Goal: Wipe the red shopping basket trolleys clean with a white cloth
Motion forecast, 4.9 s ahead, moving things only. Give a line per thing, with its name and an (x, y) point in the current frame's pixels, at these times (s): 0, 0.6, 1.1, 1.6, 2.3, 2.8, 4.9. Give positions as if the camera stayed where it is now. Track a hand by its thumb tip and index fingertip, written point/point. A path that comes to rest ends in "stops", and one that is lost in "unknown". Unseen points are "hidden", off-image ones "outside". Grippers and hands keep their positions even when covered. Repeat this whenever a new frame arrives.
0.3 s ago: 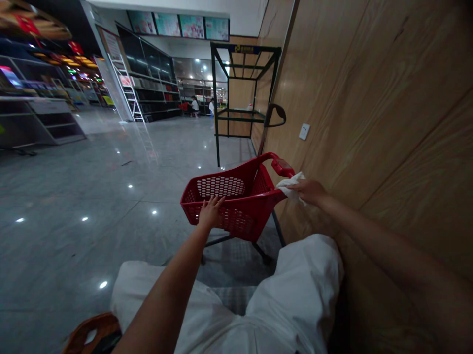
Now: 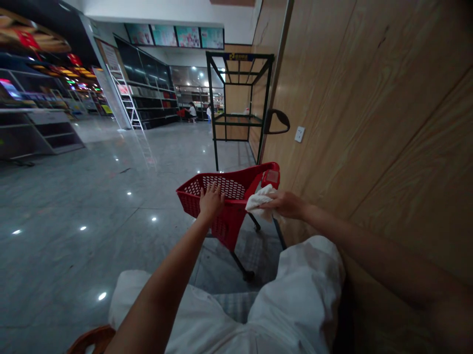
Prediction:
red shopping basket trolley: (229, 202) (222, 197) (217, 199) (216, 198) (218, 197) (211, 199) (228, 203)
white cloth: (261, 201) (249, 187) (242, 187) (241, 187) (255, 181) (244, 194) (232, 206)
left hand: (223, 194)/(220, 186) (245, 204)/(234, 189) (239, 206)/(227, 191) (236, 207)/(226, 191) (230, 205)/(218, 190) (182, 198)/(180, 187) (222, 211)/(220, 203)
right hand: (273, 204)/(258, 206) (248, 194)/(242, 187) (238, 193)/(235, 189) (240, 195)/(236, 191) (255, 183)/(252, 185) (243, 197)/(238, 198) (228, 203)/(223, 195)

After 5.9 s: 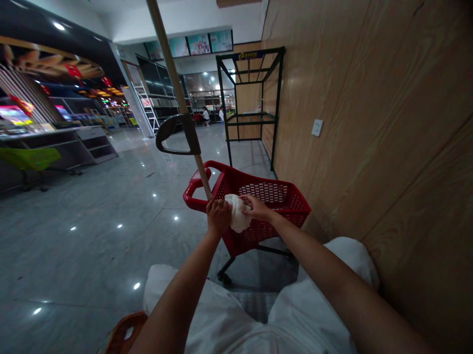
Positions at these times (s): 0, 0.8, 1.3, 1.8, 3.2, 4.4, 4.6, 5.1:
white cloth: (237, 212) (237, 216) (257, 219) (249, 217) (284, 217) (291, 222) (286, 220) (285, 222)
left hand: (231, 206)/(230, 207) (230, 207)/(232, 207) (232, 209)/(232, 208) (233, 206)/(232, 207) (240, 206)/(241, 209) (244, 209)/(244, 212) (246, 208)/(245, 211) (240, 208)/(239, 211)
right hand: (242, 212)/(236, 196) (230, 213)/(231, 206) (258, 215)/(253, 211) (236, 210)/(235, 205) (271, 214)/(269, 207) (288, 215)/(285, 212) (277, 215)/(273, 211) (283, 220)/(280, 211)

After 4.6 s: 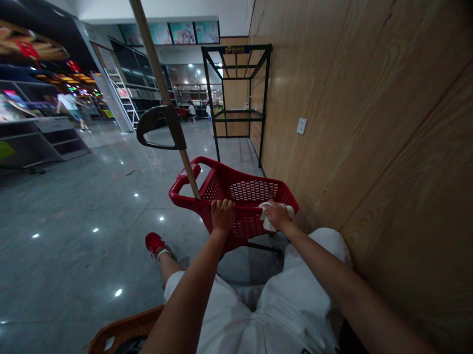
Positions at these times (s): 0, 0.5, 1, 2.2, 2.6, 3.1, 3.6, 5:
red shopping basket trolley: (236, 205) (233, 204) (234, 205) (233, 204) (232, 204) (232, 203) (229, 204) (225, 196)
white cloth: (273, 215) (272, 217) (243, 216) (274, 217) (252, 218) (252, 215) (279, 220) hidden
left hand: (234, 205)/(233, 208) (229, 205)/(227, 208) (229, 206)/(227, 208) (229, 205)/(229, 207) (229, 206)/(227, 208) (231, 205)/(230, 208) (226, 205)/(226, 207) (242, 217)/(238, 210)
right hand: (264, 211)/(261, 207) (270, 215)/(268, 206) (236, 213)/(233, 205) (264, 215)/(263, 208) (244, 214)/(242, 207) (241, 216)/(242, 206) (275, 216)/(273, 210) unknown

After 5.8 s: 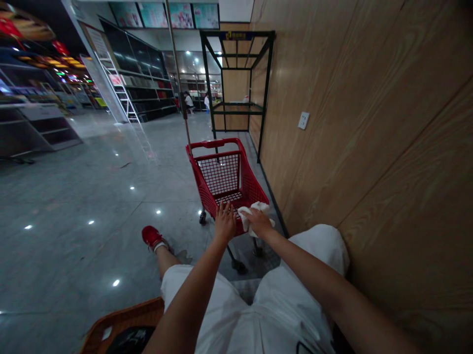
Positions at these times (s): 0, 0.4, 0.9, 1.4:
left hand: (235, 214)/(233, 206) (238, 215)/(235, 202) (240, 218)/(240, 213) (235, 217)/(237, 209)
right hand: (250, 218)/(241, 212) (246, 219)/(246, 211) (248, 206)/(252, 209) (246, 224)/(239, 211)

